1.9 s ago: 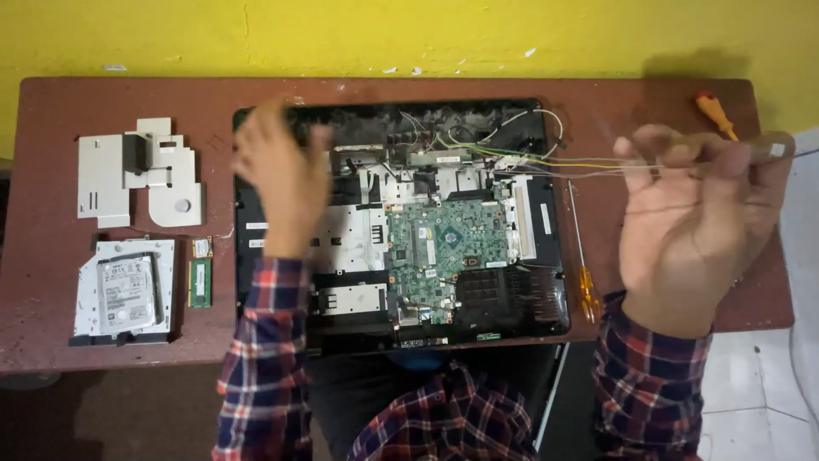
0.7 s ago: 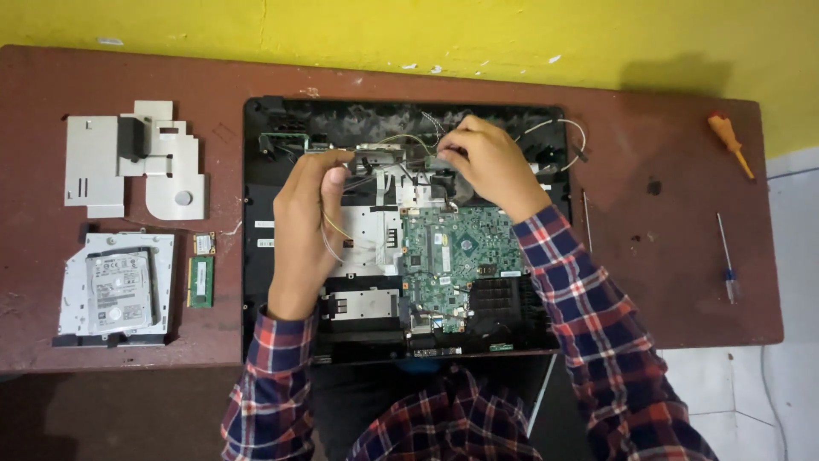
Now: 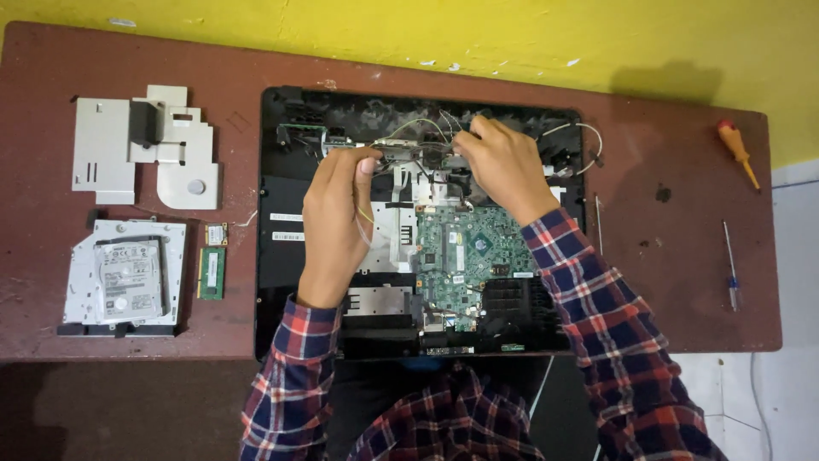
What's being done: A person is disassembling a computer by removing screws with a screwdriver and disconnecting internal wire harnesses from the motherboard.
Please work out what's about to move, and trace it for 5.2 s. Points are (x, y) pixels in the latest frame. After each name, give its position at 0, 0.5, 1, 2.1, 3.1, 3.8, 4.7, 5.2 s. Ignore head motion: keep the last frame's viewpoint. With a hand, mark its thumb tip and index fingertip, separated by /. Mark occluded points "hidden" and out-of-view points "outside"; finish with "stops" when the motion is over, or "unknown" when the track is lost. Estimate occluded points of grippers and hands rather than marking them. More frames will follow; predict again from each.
thin wire harness with white connectors: (389, 151) (388, 148) (386, 147) (351, 206) (358, 204) (369, 236) (135, 179) (84, 134)
left hand: (363, 160)/(380, 157) (357, 160)/(375, 161) (356, 158)/(372, 160) (293, 225)/(297, 202) (301, 236)/(314, 205) (251, 286)/(270, 304) (119, 344)/(103, 322) outside/(11, 232)
right hand: (462, 146)/(466, 152) (461, 145)/(462, 151) (467, 144)/(465, 151) (459, 149)/(467, 153) (460, 140)/(462, 140) (503, 174)/(508, 169) (201, 108)/(200, 105) (179, 86)/(177, 86)

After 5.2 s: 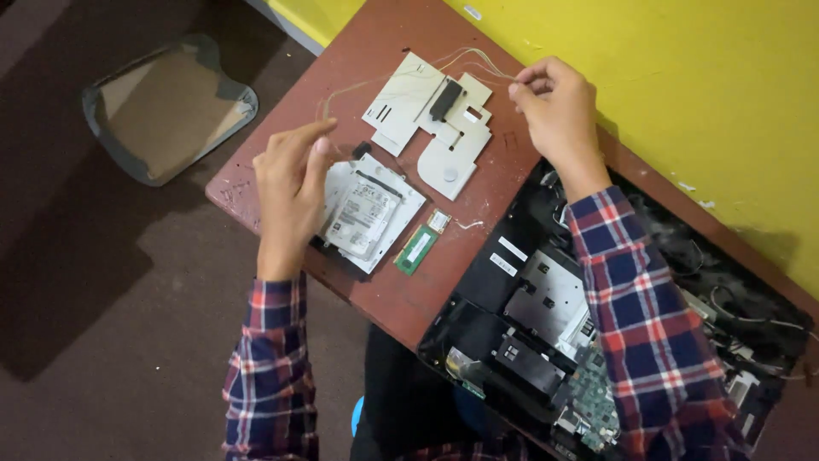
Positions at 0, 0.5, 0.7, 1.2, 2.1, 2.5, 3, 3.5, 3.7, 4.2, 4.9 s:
opened black computer chassis with motherboard: (601, 339) (601, 339) (601, 339) (601, 339) (575, 326) (573, 309) (603, 317) stops
left hand: (325, 143)/(334, 125) (332, 147)/(323, 120) (340, 154)/(326, 126) (425, 300)/(423, 275) (593, 456)/(592, 397) (567, 433)/(577, 373) (582, 440)/(620, 396) (583, 441)/(602, 386) (587, 445)/(606, 387) (536, 405)/(596, 386) (533, 403)/(605, 387)
right hand: (514, 88)/(515, 88) (504, 110)/(506, 114) (503, 112)/(503, 111) (504, 132)/(503, 120) outside outside outside outside outside outside (812, 291)/outside

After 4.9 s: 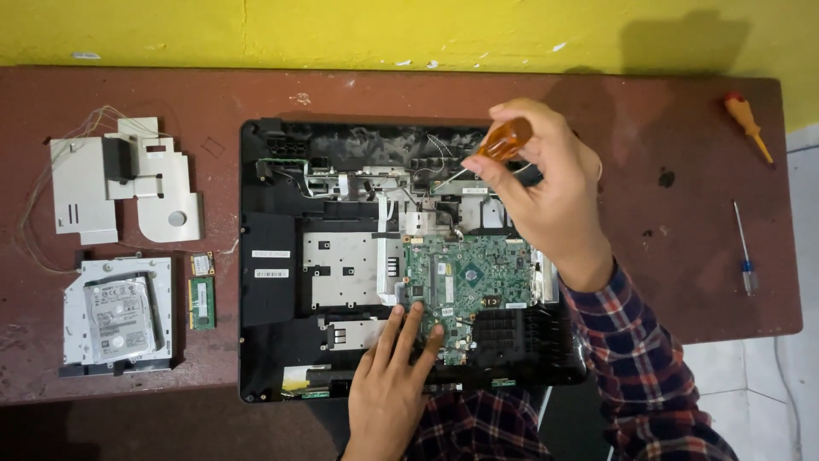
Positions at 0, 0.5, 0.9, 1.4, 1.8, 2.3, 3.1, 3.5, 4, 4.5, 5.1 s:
long screwdriver with translucent amber handle: (479, 161) (463, 176) (454, 181) (478, 168) (475, 163) (470, 165) (461, 179) (461, 174) (467, 176) (477, 165) (471, 160)
right hand: (472, 157)/(499, 111) (447, 177)/(477, 140) (440, 179)/(467, 150) (468, 159)/(508, 126) (464, 155)/(503, 116) (459, 158)/(498, 116) (460, 186)/(483, 132) (471, 172)/(469, 136) (486, 155)/(513, 147) (532, 131)/(517, 132) (524, 123)/(508, 108)

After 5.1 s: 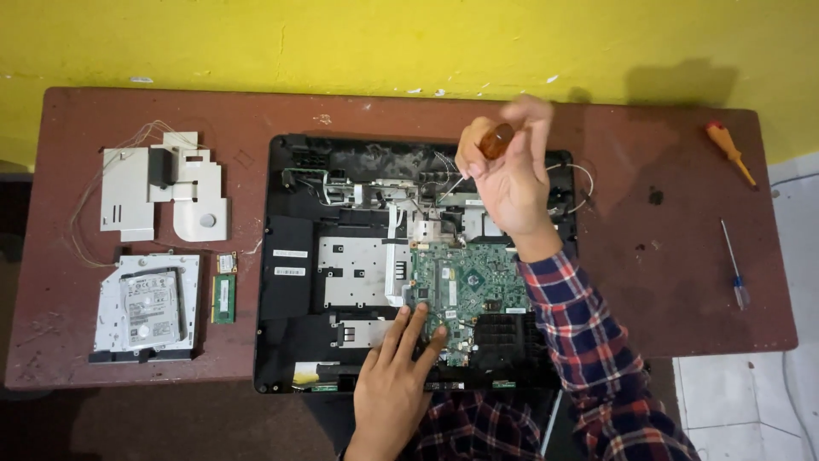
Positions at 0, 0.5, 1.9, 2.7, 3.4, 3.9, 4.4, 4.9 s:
right hand: (518, 133)/(504, 121) (498, 147)/(458, 148) (518, 132)/(455, 137) (507, 161)/(483, 148) (516, 137)/(474, 162) (513, 148)/(482, 155) (521, 155)/(495, 143) (523, 134)/(495, 130)

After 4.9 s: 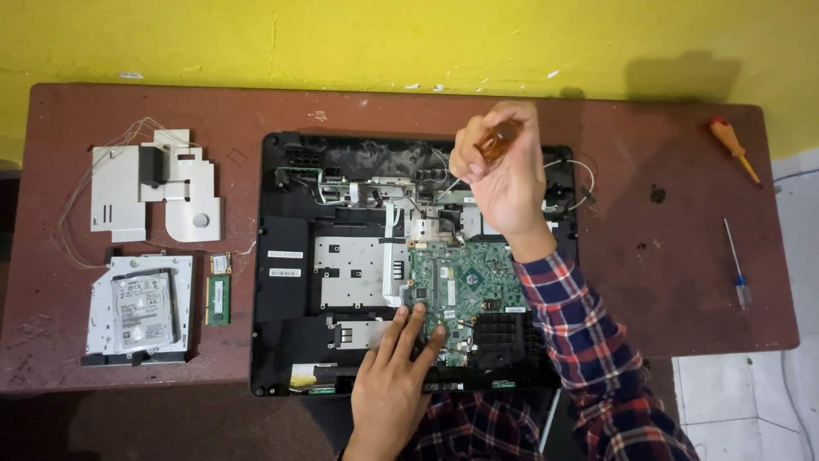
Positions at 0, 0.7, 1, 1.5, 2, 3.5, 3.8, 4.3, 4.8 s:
long screwdriver with translucent amber handle: (476, 161) (464, 165) (464, 175) (470, 176) (463, 179) (461, 169) (461, 170) (467, 167) (499, 167)
left hand: (421, 377)/(443, 325) (421, 379)/(445, 324) (423, 381)/(444, 324) (418, 378)/(444, 327) (423, 383)/(446, 327) (419, 378)/(445, 328) (423, 375)/(447, 326) (424, 378)/(447, 325) (456, 403)/(447, 324)
right hand: (517, 133)/(489, 129) (494, 145)/(500, 112) (461, 188)/(505, 132) (488, 175)/(499, 127) (477, 185)/(495, 134) (473, 170)/(491, 120) (463, 172)/(486, 123) (473, 168)/(500, 123) (507, 160)/(563, 118)

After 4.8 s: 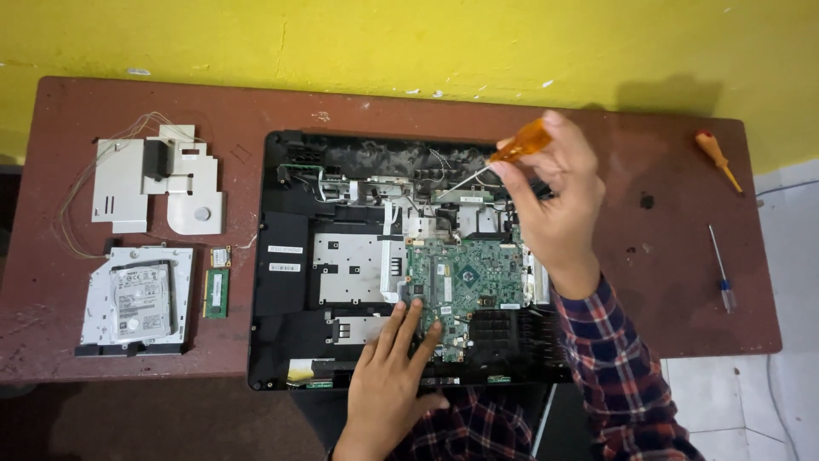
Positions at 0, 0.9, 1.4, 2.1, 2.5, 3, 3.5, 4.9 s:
long screwdriver with translucent amber handle: (491, 163) (648, 299) (697, 288) (705, 291) (699, 292) (701, 288) (703, 288) (547, 132)
small screw: (438, 197) (504, 300) (531, 304) hidden hidden hidden hidden hidden
left hand: (448, 402)/(440, 320) (501, 306)/(504, 296) (533, 308)/(535, 303) (618, 244)/(632, 239) (615, 237)/(628, 235) (630, 233)/(639, 234) (590, 336)/(583, 288) (421, 345)/(381, 300)
right hand: (499, 158)/(551, 115) (681, 296)/(791, 293) (705, 305)/(736, 339) (722, 314)/(753, 335) (715, 313)/(748, 335) (717, 311)/(748, 331) (714, 308)/(746, 333) (561, 124)/(615, 70)

